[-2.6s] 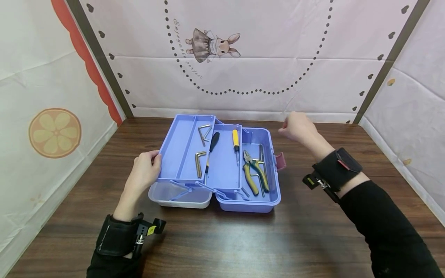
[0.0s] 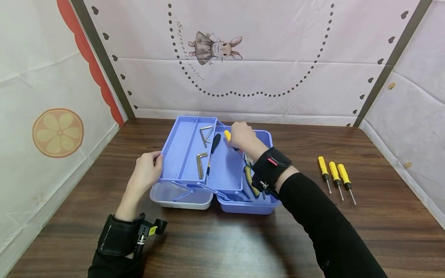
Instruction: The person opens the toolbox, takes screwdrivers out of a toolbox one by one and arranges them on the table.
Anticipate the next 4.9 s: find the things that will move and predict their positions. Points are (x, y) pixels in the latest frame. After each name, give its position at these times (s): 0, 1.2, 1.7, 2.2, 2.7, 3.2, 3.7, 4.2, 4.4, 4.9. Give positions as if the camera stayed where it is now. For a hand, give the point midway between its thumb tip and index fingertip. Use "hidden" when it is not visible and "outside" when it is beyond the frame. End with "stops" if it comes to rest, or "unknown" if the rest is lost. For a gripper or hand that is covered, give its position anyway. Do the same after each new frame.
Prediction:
yellow-handled screwdriver: (232, 142) (304, 140) (314, 158) (316, 167) (315, 169) stops
right hand: (224, 140) (294, 143) (304, 161) (307, 170) (306, 171) (305, 169) (297, 158) (276, 164) (271, 165) (269, 170)

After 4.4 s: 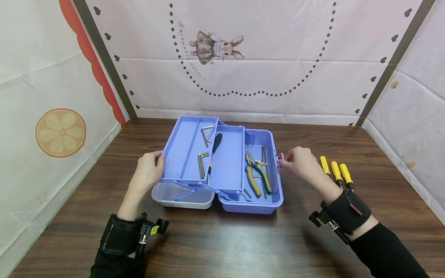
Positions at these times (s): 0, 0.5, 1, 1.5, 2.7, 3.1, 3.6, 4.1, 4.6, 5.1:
left hand: (156, 154) (156, 154) (156, 154) (157, 149) (162, 141) (157, 150) (155, 155) stops
right hand: (272, 164) (270, 170) (266, 177) (268, 179) (270, 180) (268, 180) (267, 180) (261, 166) (234, 153) (221, 149)

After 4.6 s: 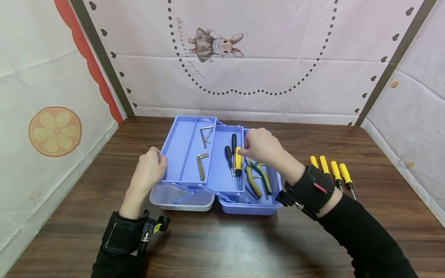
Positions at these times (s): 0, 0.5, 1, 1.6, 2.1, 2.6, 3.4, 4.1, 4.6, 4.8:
short black screwdriver: (229, 161) (229, 161) (230, 164) (226, 162) (228, 148) (254, 134) (298, 157) (306, 169) (307, 171) (308, 172)
right hand: (234, 153) (221, 149) (216, 152) (214, 155) (219, 147) (244, 136) (288, 154) (294, 164) stops

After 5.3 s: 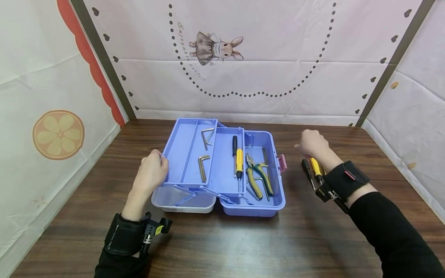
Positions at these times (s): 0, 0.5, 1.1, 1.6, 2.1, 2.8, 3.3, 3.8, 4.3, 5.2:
long black screwdriver: (235, 152) (235, 152) (235, 152) (234, 153) (234, 153) (232, 139) (253, 127) (285, 131) (299, 152) (298, 169)
right hand: (289, 149) (253, 137) (226, 139) (223, 143) (225, 143) (222, 134) (242, 123) (274, 127) (287, 148) (286, 162)

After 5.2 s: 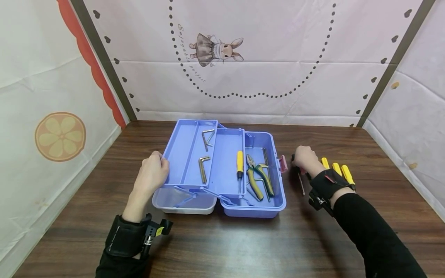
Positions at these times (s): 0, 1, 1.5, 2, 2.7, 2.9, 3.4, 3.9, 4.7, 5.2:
yellow-handled screwdriver: (240, 171) (240, 171) (240, 171) (240, 171) (239, 171) (237, 172) (233, 164) (232, 148) (280, 139) (291, 157)
right hand: (286, 163) (287, 151) (259, 148) (232, 154) (225, 160) (224, 161) (222, 159) (223, 148) (268, 139) (280, 156)

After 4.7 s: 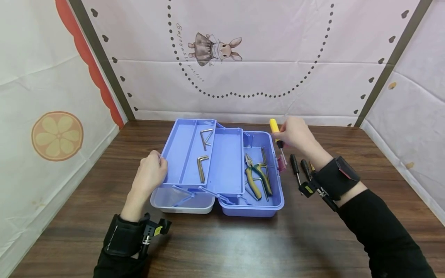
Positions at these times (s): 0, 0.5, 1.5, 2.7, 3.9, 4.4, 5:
yellow-handled screwdriver: (278, 138) (289, 157) (288, 169) (287, 164) stops
left hand: (154, 160) (154, 160) (154, 160) (154, 160) (150, 154) (150, 172) (149, 192)
right hand: (267, 138) (279, 155) (281, 164) (274, 171) (265, 181) stops

